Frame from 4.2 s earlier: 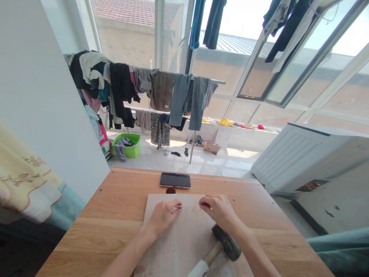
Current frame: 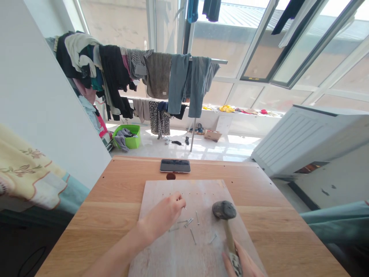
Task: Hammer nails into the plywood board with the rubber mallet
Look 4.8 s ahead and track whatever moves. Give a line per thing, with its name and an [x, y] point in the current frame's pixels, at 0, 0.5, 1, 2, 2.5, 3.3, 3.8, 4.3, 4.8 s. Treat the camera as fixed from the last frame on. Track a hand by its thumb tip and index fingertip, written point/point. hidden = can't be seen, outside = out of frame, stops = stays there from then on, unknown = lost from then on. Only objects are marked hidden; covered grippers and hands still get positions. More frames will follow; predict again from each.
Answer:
rubber mallet: hidden hidden hidden [238, 227] [232, 212] [236, 229] [236, 229] [236, 227] [222, 212]
metal nail: [184, 205] [196, 196] [212, 191] [215, 191] stops
metal nail: [197, 219] [197, 219] [197, 219] [197, 219] [197, 219] [204, 199] [207, 189] stops
left hand: [175, 212]/[181, 217] [192, 201]/[194, 205] [211, 194]/[214, 192] [214, 195]/[219, 191] [214, 194]/[219, 190] [203, 226]/[202, 231] [206, 190]/[210, 190] [206, 193]/[210, 192] [206, 194]/[211, 189]

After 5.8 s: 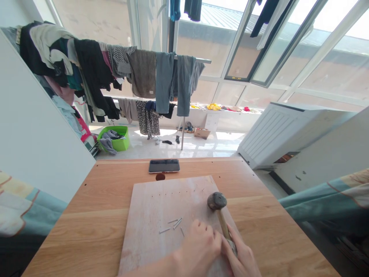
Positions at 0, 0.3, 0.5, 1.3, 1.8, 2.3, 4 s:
rubber mallet: [223, 222] [224, 221] [223, 220] [224, 220] [211, 207] [219, 214] [224, 219]
metal nail: hidden hidden hidden [194, 188] [195, 186] [187, 191] [187, 191]
metal nail: [203, 235] [203, 235] [203, 235] [203, 235] [203, 235] [203, 235] [185, 189]
left hand: [218, 247]/[215, 239] [195, 191]/[196, 188] [196, 189]/[200, 187] [192, 192]/[197, 190] [193, 191]/[198, 185] [194, 194]/[196, 180] [186, 192]/[189, 189]
right hand: [221, 238]/[216, 228] [222, 234]/[219, 223] [223, 234]/[220, 221] [223, 233]/[221, 221] [209, 217]/[208, 208] [218, 228]/[214, 217] [223, 232]/[219, 224]

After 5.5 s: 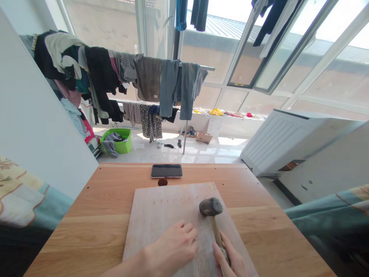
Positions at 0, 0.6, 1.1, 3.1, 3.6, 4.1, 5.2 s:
rubber mallet: hidden [216, 230] [216, 228] hidden hidden [201, 223] hidden
metal nail: hidden [192, 226] [182, 197] hidden hidden hidden [174, 200]
metal nail: hidden hidden [176, 230] [175, 197] [174, 198] [174, 197] [167, 201]
left hand: [191, 249]/[189, 250] [188, 229]/[194, 232] [182, 199]/[185, 199] [175, 200]/[178, 200] [173, 199]/[176, 200] [172, 201]/[176, 199] [182, 237]/[189, 230]

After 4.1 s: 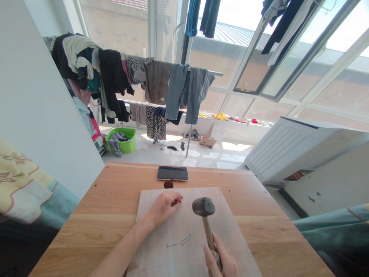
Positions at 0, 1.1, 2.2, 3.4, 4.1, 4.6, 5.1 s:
rubber mallet: [208, 229] hidden [201, 228] hidden hidden hidden [192, 228]
metal nail: [180, 200] [173, 204] stops
metal nail: [186, 240] [186, 240] [186, 240] hidden [166, 204] [169, 201] [168, 201]
left hand: [179, 204]/[182, 202] [189, 242]/[195, 236] [172, 205]/[176, 201] [183, 241]/[189, 240] [160, 209]/[165, 211] [164, 205]/[171, 203] [168, 205]/[169, 202]

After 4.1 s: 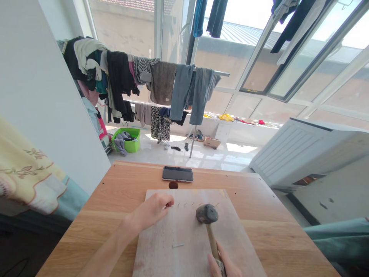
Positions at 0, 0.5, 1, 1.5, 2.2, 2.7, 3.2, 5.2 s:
rubber mallet: hidden hidden [197, 229] [185, 223] [193, 229] [206, 243] [206, 239] [191, 237]
metal nail: [178, 245] [178, 245] [178, 245] [178, 245] [178, 245] hidden hidden [166, 202]
left hand: [165, 208]/[171, 211] [170, 205]/[176, 204] [174, 205]/[174, 202] [172, 205]/[177, 201] [173, 209]/[175, 195] [177, 254]/[179, 250] [170, 240]/[175, 239] [164, 206]/[169, 203]

